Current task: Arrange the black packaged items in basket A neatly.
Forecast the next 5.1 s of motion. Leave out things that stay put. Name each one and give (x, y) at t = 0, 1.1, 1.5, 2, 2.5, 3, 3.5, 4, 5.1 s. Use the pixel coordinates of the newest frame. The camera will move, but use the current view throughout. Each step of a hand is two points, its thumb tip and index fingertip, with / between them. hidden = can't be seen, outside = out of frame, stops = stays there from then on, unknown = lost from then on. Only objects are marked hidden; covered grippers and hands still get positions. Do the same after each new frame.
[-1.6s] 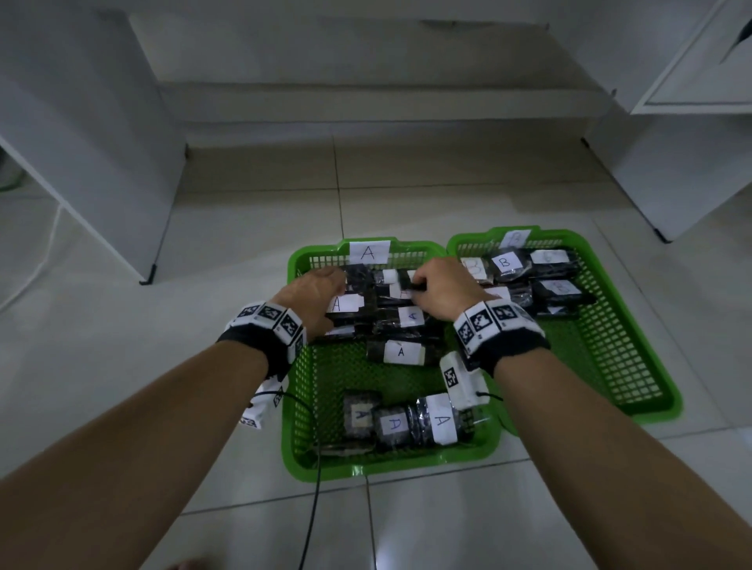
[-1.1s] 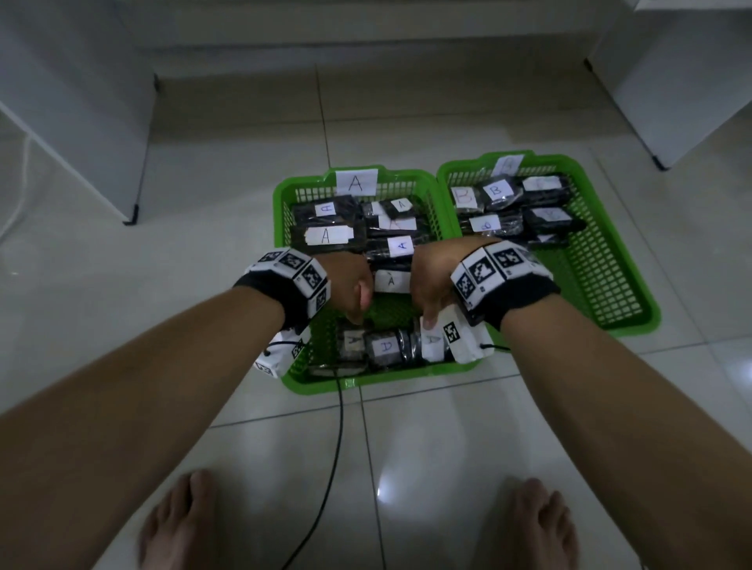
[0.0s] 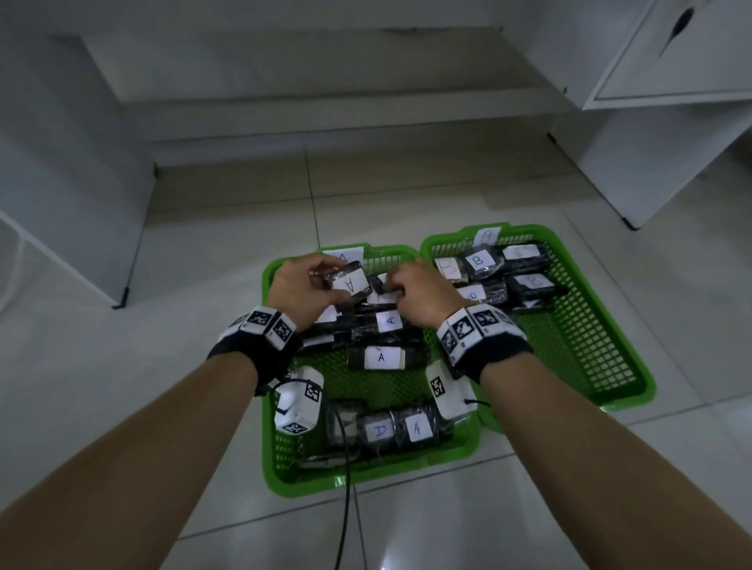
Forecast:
black packet with wide white A label: (350, 281) (391, 281) (413, 287) (406, 317) (406, 308) (405, 307) (417, 283) (384, 270) (391, 276)
small black packet with blue A label: (378, 430) (378, 430) (378, 430) (380, 426) (346, 289) (361, 281) stops
left hand: (352, 297)/(345, 267) (376, 290)/(371, 279) (367, 330)/(366, 323) (374, 431)/(384, 400) (341, 291)/(337, 272) (355, 285)/(350, 273) (366, 294)/(368, 274) (358, 310)/(349, 288) (345, 372)/(330, 385)
right hand: (398, 299)/(385, 292) (390, 296)/(393, 271) (408, 315)/(409, 283) (402, 341)/(409, 302) (402, 328)/(413, 295) (400, 326)/(413, 298) (404, 300)/(418, 281) (392, 288)/(388, 274) (415, 360)/(413, 342)

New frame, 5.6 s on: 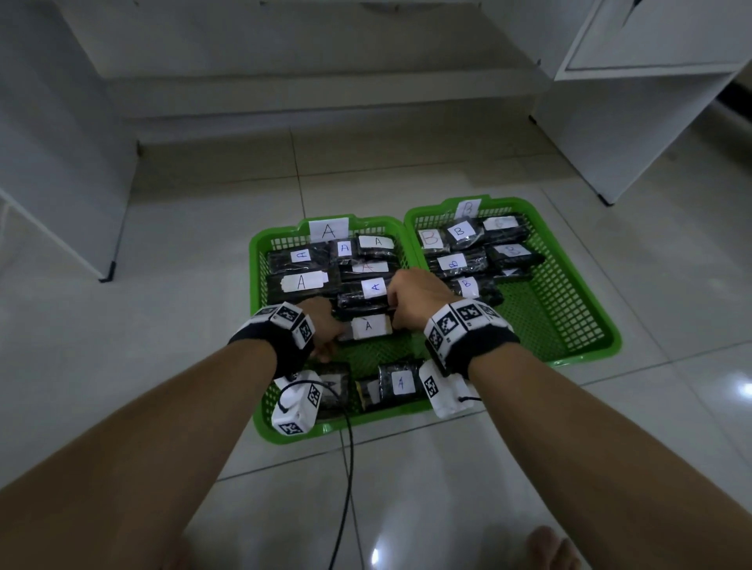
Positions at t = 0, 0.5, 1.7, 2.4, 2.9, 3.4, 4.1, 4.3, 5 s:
square black packet with bold A label: (331, 385) (328, 385) hidden (296, 261) (296, 251) stops
small black packet with square A label: (401, 381) (404, 385) (357, 262) (362, 233) (338, 247) stops
flat black packet with red A label: (371, 391) (371, 391) (371, 391) (371, 391) (371, 391) (371, 391) (381, 392) (387, 383) (354, 264)
tiny black packet with A label: hidden hidden hidden (403, 378) (403, 378) (403, 378) (405, 388) (403, 333) (400, 256)
left hand: (347, 325)/(333, 342) (336, 379)/(327, 370) (296, 304)/(296, 258) (296, 273)/(312, 244) (304, 262)/(306, 243) (323, 269)/(321, 259) (375, 390)/(365, 376) (372, 379)/(359, 381) (332, 264)/(340, 255)
right hand: (398, 321)/(396, 313) (404, 386)/(401, 355) (347, 285)/(354, 250) (351, 246)/(364, 221) (341, 261)/(336, 242) (353, 262)/(349, 248) (413, 386)/(387, 366) (403, 328)/(407, 328) (394, 280)/(395, 240)

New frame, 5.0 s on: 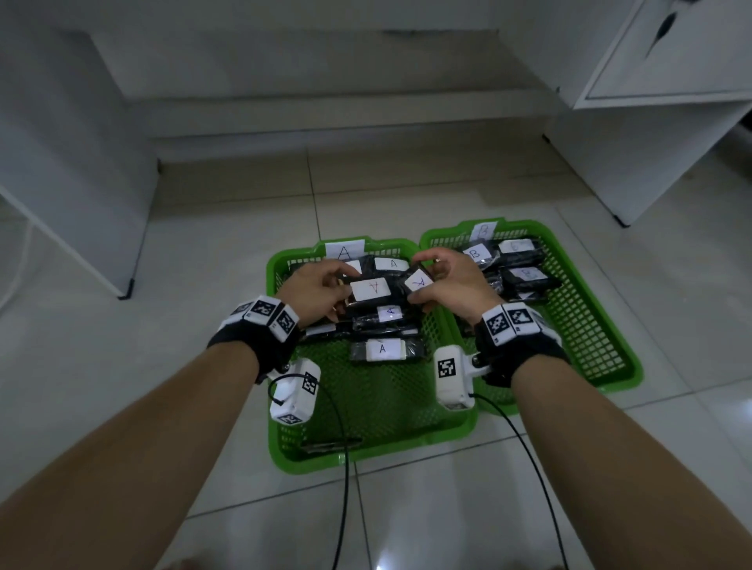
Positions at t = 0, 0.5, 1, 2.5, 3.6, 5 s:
flat black packet with red A label: (371, 289) (379, 255) (384, 264) (386, 297) hidden (380, 300)
tiny black packet with A label: (417, 281) hidden hidden (415, 281) (369, 288) (297, 304)
thin packet with large white A label: (330, 444) (330, 444) (330, 444) (330, 444) (330, 444) (336, 410)
left hand: (349, 288)/(356, 279) (367, 289)/(363, 275) (383, 295)/(363, 273) (367, 306)/(357, 268) (286, 290)/(302, 275) (334, 392)/(327, 398)
right hand: (411, 305)/(412, 264) (409, 266)/(419, 265) (389, 277)/(395, 267) (400, 303)/(408, 265) (359, 316)/(350, 275) (397, 357)/(399, 343)

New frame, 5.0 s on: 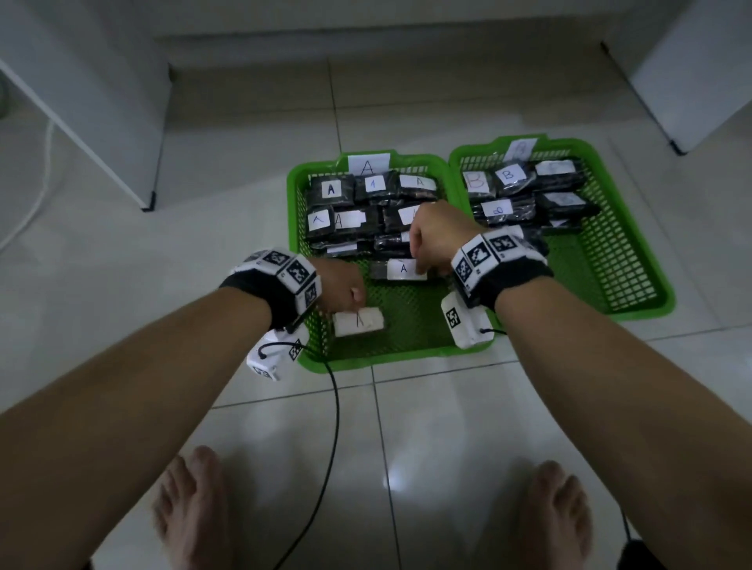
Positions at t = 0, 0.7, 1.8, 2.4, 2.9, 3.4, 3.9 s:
thin packet with large white A label: (358, 321) (400, 199) (412, 205) stops
left hand: (357, 305)/(350, 311) (384, 174)/(390, 189) (401, 266)/(375, 270) (380, 190)/(364, 204) (359, 189)/(337, 195) (369, 199)/(347, 190) (373, 190)/(371, 197)
right hand: (421, 276)/(424, 262) (411, 230)/(410, 198) (426, 223)/(422, 189) (447, 221)/(464, 200) (463, 225)/(466, 211) (455, 222)/(461, 212) (406, 204)/(408, 194)

